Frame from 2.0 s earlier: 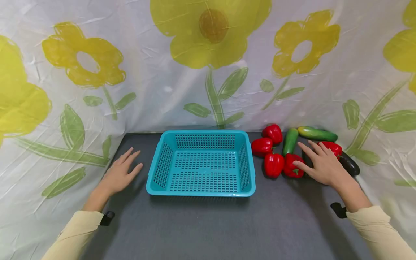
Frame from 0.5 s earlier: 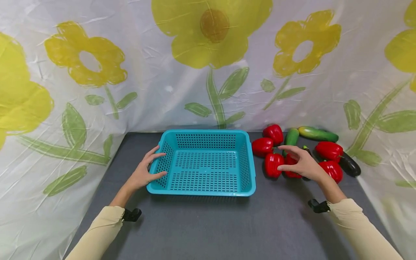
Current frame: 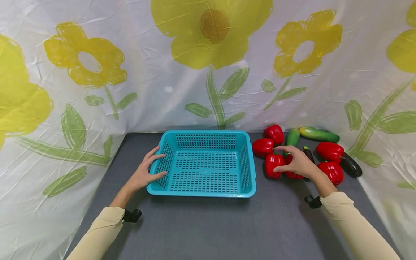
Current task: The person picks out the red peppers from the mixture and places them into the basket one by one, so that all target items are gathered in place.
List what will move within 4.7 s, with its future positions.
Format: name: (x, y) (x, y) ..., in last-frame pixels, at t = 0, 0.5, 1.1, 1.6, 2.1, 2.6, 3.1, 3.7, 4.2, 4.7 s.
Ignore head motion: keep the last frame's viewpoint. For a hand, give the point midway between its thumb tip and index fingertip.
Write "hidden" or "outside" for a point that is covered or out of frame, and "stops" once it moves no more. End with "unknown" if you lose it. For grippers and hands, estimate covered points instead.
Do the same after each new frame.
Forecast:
red bell pepper: (274, 166) (274, 166) (274, 166) (272, 165) (273, 166) (274, 165) (275, 161) (276, 156) (270, 152) (260, 150)
right hand: (268, 158) (267, 161) (266, 161) (265, 160) (265, 161) (266, 160) (269, 155) (274, 149) (268, 146) (259, 143)

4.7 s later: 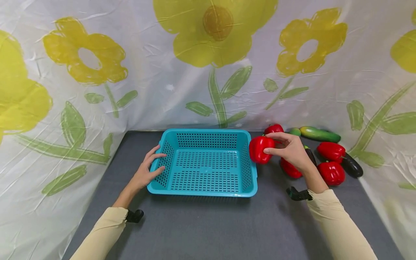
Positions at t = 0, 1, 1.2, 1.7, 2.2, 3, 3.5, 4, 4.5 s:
red bell pepper: (262, 149) (215, 140) (207, 140) (190, 146) (183, 152) stops
right hand: (260, 142) (212, 132) (204, 133) (186, 139) (178, 146) (179, 146) (184, 140) (200, 135) (225, 133)

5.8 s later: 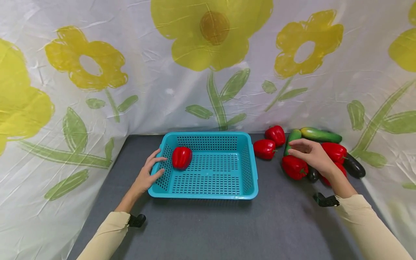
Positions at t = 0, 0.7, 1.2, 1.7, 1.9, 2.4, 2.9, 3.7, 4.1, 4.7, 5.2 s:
red bell pepper: (295, 167) (295, 167) (294, 166) (294, 167) (294, 167) (294, 164) (291, 164) (288, 162) (286, 162) (284, 156) (282, 151)
right hand: (283, 148) (288, 156) (285, 159) (285, 161) (285, 161) (286, 158) (286, 157) (284, 156) (282, 155) (279, 152) (279, 148)

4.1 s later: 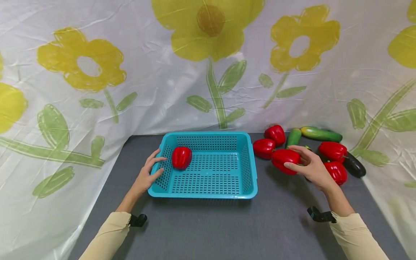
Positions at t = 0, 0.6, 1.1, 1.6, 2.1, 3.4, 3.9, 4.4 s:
red bell pepper: (285, 161) (284, 155) (282, 151) (276, 147) (264, 144) (233, 142) (224, 144) (216, 147)
right hand: (282, 155) (279, 151) (279, 147) (271, 142) (259, 139) (229, 135) (220, 137) (212, 142)

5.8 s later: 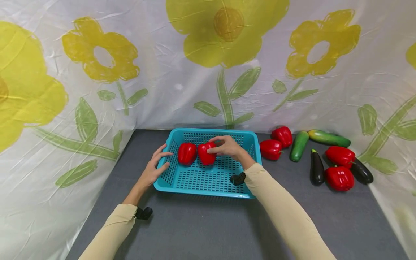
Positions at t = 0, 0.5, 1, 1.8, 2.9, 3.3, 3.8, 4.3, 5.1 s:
right hand: (204, 146) (202, 148) (202, 148) (206, 145) (224, 142) (244, 139) (268, 139) (281, 142) (277, 144)

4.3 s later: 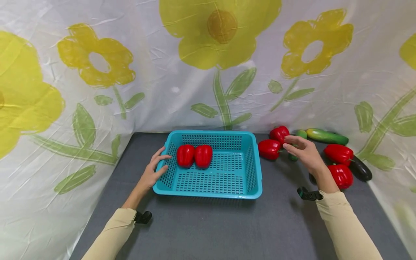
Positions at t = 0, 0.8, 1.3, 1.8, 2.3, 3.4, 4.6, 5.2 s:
red bell pepper: (269, 149) (269, 149) (269, 149) (269, 149) (269, 149) (273, 148) (278, 150) (276, 142)
right hand: (278, 141) (275, 144) (270, 145) (265, 145) (266, 144) (272, 142) (273, 142) (268, 135)

